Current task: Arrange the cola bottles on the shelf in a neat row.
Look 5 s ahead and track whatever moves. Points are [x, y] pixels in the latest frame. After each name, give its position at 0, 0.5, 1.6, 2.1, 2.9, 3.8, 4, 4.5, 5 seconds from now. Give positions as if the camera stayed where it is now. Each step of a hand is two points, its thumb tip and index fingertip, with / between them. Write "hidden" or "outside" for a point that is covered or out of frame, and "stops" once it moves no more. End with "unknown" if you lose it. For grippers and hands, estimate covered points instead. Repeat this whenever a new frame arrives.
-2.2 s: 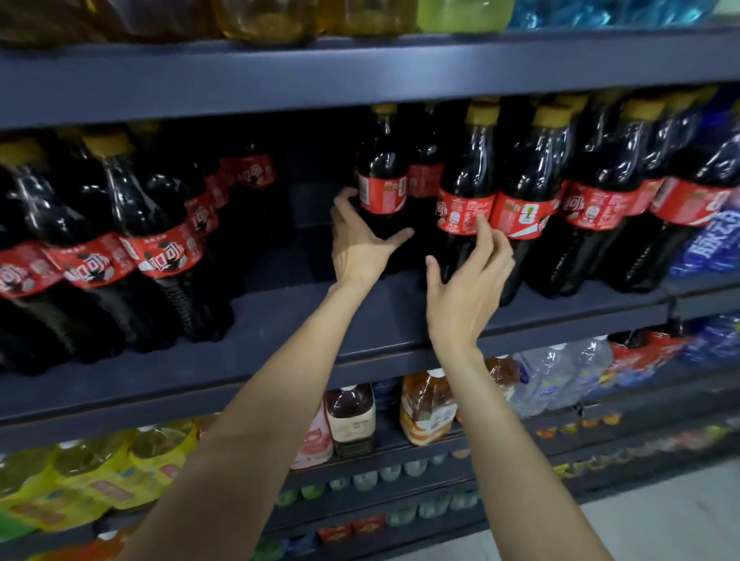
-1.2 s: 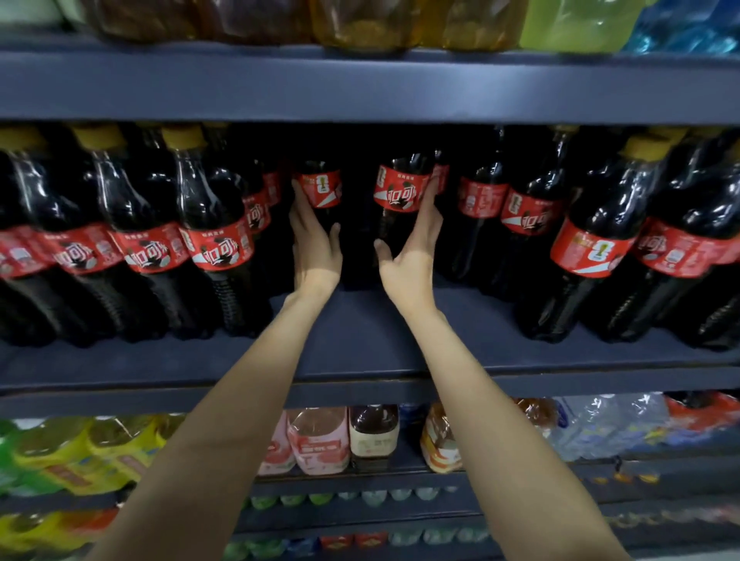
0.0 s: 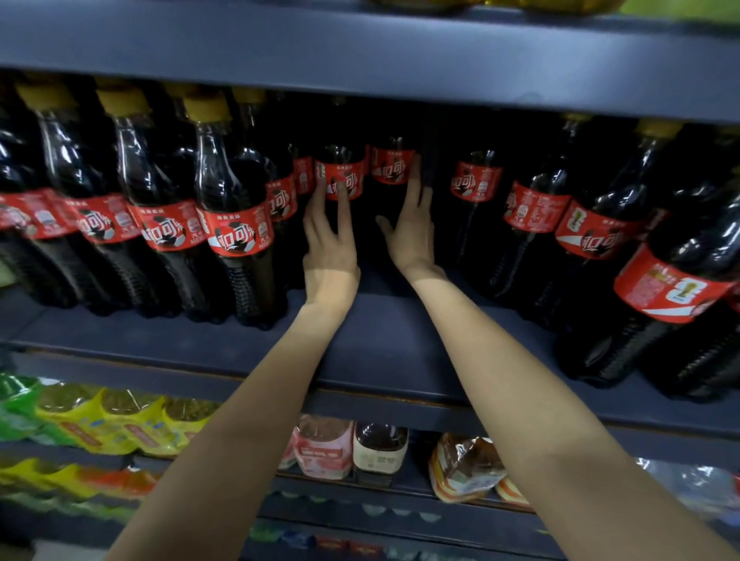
cola bottle with red label: [475, 182] [475, 182] [437, 169] [441, 167] [438, 168] hidden hidden hidden hidden
cola bottle with red label: [535, 208] [535, 208] [535, 208] [535, 208] [484, 224] [392, 191] [393, 183] stops
cola bottle with red label: [671, 286] [671, 286] [671, 286] [671, 286] [665, 288] [457, 193] [446, 187] [442, 188] [455, 188]
left hand: [340, 252]/[336, 187] [381, 241]/[356, 189] [438, 219]/[448, 182] [458, 227]/[449, 192] [498, 265]/[457, 208] [400, 245]/[362, 191] [397, 240]/[366, 183] [396, 241]/[366, 186] [511, 244]/[511, 202]
right hand: [385, 216]/[417, 158] [433, 238]/[428, 205] [476, 292]/[495, 249] [482, 285]/[513, 237] [594, 312]/[707, 294] [423, 221]/[483, 194] [413, 217]/[472, 185] [421, 233]/[468, 186] [570, 279]/[613, 259]

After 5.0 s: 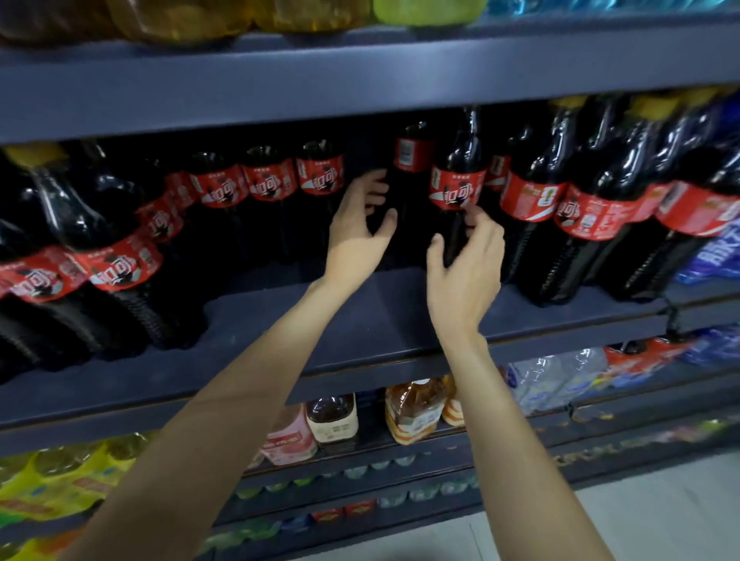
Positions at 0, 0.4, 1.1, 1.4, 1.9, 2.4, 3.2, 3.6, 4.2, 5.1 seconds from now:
cola bottle with red label: [413, 154] [410, 155] [268, 232] [237, 223] [233, 232] [225, 223] [205, 220] stops
cola bottle with red label: [457, 189] [453, 189] [352, 219] [299, 217] [301, 213] [290, 212] [266, 209] stops
cola bottle with red label: [531, 198] [531, 198] [531, 198] [531, 198] [531, 198] [531, 198] [531, 198] [531, 198] [519, 201] [324, 216]
cola bottle with red label: [594, 214] [594, 214] [594, 214] [594, 214] [594, 214] [594, 214] [594, 214] [594, 214] [592, 214] [379, 201]
left hand: [391, 214]/[382, 176] [426, 188]/[384, 142] [302, 262]/[223, 207] [259, 262]/[196, 208] [257, 246]/[177, 185] [257, 273]/[188, 229] [269, 283]/[203, 243] [438, 261]/[443, 239] [536, 246]/[483, 189] [339, 264]/[288, 220]
right hand: [441, 234]/[470, 209] [427, 225]/[491, 173] [325, 271]/[386, 196] [282, 262]/[332, 191] [291, 267]/[337, 188] [290, 264]/[328, 190] [276, 273]/[305, 203] [486, 277]/[485, 254] [541, 248]/[623, 205] [364, 247]/[397, 178]

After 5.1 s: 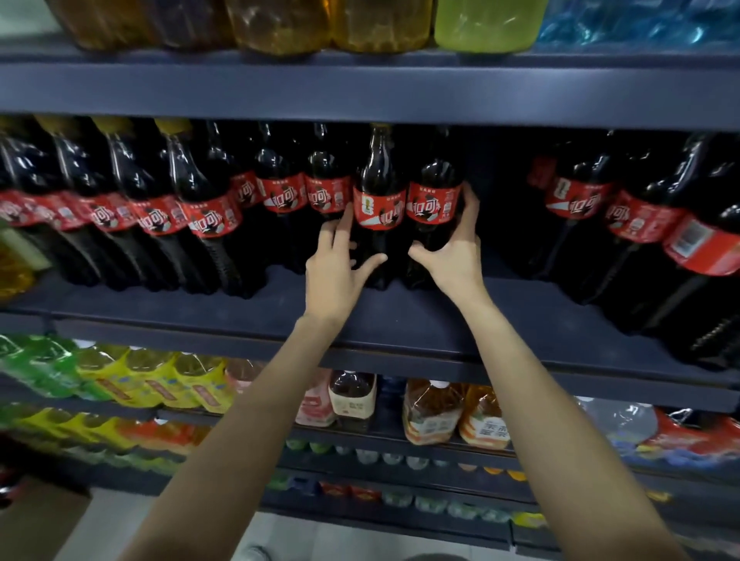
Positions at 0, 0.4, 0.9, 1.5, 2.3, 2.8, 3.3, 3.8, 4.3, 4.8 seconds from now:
cola bottle with red label: [432, 204] [440, 192] [446, 165] [436, 154] [434, 152] [434, 152] [434, 152] hidden hidden hidden
cola bottle with red label: [541, 172] [541, 172] [541, 172] [541, 172] [540, 170] [496, 182] [492, 184] [450, 201] [403, 233] [407, 238]
cola bottle with red label: [576, 198] [576, 198] [576, 198] [576, 198] [570, 198] [555, 199] [550, 200] [501, 192] [446, 175] [431, 173]
left hand: [385, 254]/[349, 206] [381, 243]/[360, 195] [390, 249]/[359, 198] [390, 252]/[361, 207] [542, 217]/[508, 162] [492, 221]/[467, 170] [518, 216]/[458, 162] [475, 226]/[418, 183] [417, 262]/[366, 213] [432, 269]/[363, 209]
right hand: [411, 243]/[457, 185] [422, 230]/[465, 181] [419, 213]/[467, 171] [411, 204]/[457, 163] [538, 253]/[598, 220] [529, 235]/[596, 205] [522, 234]/[589, 205] [474, 228]/[529, 189] [436, 222]/[462, 183] [423, 225]/[454, 177]

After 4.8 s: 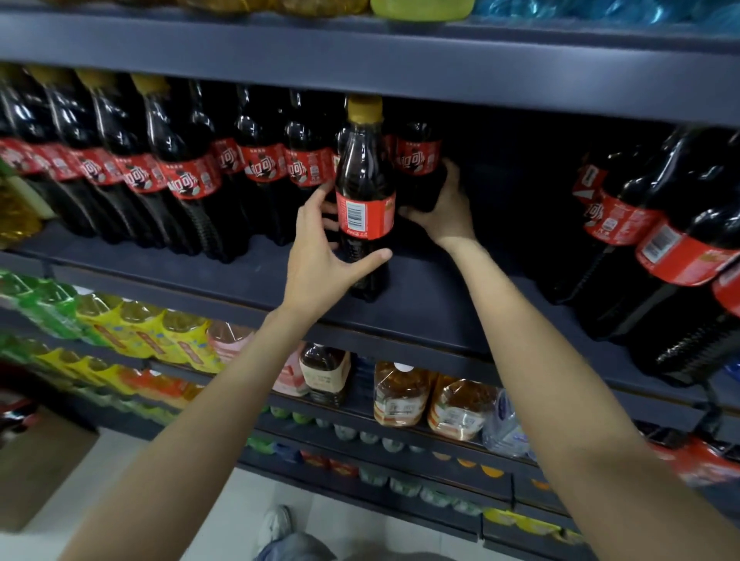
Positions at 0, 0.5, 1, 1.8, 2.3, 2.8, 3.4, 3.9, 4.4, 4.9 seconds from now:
cola bottle with red label: [365, 215] [385, 213] [406, 176] stops
cola bottle with red label: [620, 219] [620, 219] [620, 219] [620, 219] [581, 230] [369, 237] [237, 195] [234, 205] [242, 189] [245, 189]
cola bottle with red label: outside outside outside outside outside [496, 243] [310, 207] [303, 210] [286, 191] [292, 195]
left hand: [389, 249]/[330, 184] [367, 243]/[367, 198] [362, 223]/[329, 166] [603, 271]/[580, 200] [597, 270]/[560, 196] [383, 271]/[341, 209] [272, 213]/[207, 183] [264, 243]/[201, 184] [262, 237]/[213, 197] [266, 238]/[217, 195]
right hand: [403, 208]/[441, 162] [392, 244]/[396, 187] [378, 189]/[429, 156] [665, 319]/[701, 294] [688, 317]/outside [457, 291]/[535, 221] [270, 230]/[340, 193] [296, 264]/[333, 187] [265, 236]/[318, 178] [274, 237]/[325, 180]

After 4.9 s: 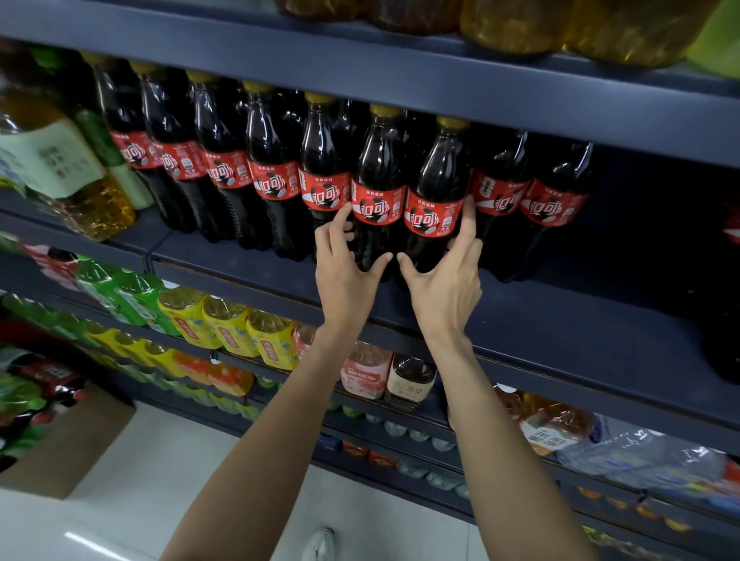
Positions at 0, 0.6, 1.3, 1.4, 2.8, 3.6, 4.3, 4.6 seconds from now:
cola bottle with red label: [377, 202] [392, 207] stops
cola bottle with red label: outside outside outside outside [537, 251] [521, 256] [499, 228] [505, 230]
cola bottle with red label: hidden hidden outside outside [607, 251] [598, 261] [563, 240] [562, 240]
left hand: [390, 253]/[346, 207] [470, 283]/[467, 256] outside outside [515, 282]/[489, 220] [528, 297]/[460, 235] [489, 268]/[453, 222] [493, 272]/[461, 224]
right hand: [401, 254]/[472, 201] [496, 309]/[506, 278] outside outside [542, 278]/[624, 217] [540, 288]/[617, 223] [515, 269]/[592, 210] [519, 274]/[583, 216]

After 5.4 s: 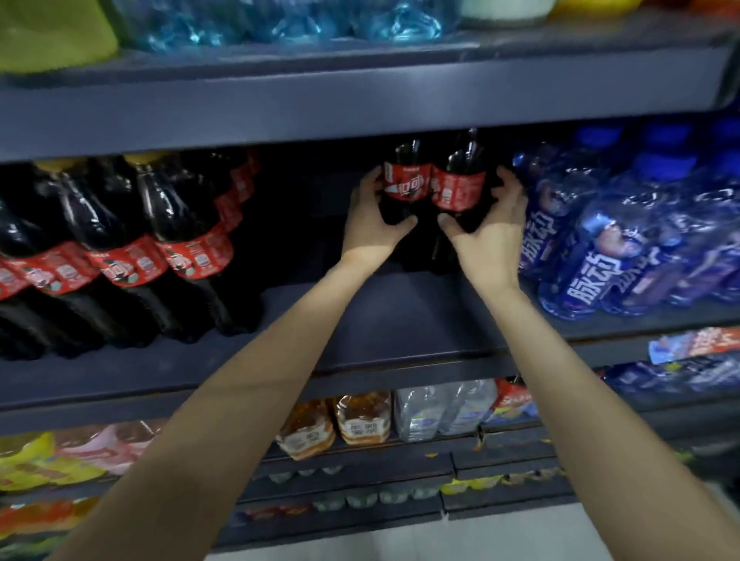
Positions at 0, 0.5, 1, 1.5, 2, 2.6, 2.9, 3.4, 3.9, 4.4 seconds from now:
cola bottle with red label: [407, 180] [374, 196] [285, 169] [288, 155] [282, 163] hidden hidden hidden hidden hidden
cola bottle with red label: [458, 190] [427, 200] [357, 185] [358, 181] [334, 181] [276, 180] [282, 185] [282, 185] [282, 185] hidden
cola bottle with red label: hidden hidden [411, 157] [411, 157] [411, 157] [411, 157] [411, 157] [406, 154] [397, 189] [297, 219]
cola bottle with red label: hidden [462, 163] [462, 163] [462, 163] [462, 163] [462, 163] [462, 163] [459, 160] [456, 185] [389, 201]
left hand: [419, 223]/[381, 175] [391, 227]/[347, 187] [306, 194]/[258, 168] [301, 213]/[276, 164] [301, 219]/[266, 171] [297, 262]/[258, 218] [327, 253]/[302, 216] [411, 204]/[378, 157] [411, 232]/[365, 186] [328, 246]/[257, 226]
right hand: [439, 219]/[496, 175] [401, 221]/[454, 179] [340, 213]/[368, 164] [346, 229]/[375, 168] [326, 224]/[349, 177] [269, 225]/[298, 176] [347, 228]/[352, 202] [433, 195]/[486, 143] [433, 224]/[485, 154] [371, 250]/[414, 166]

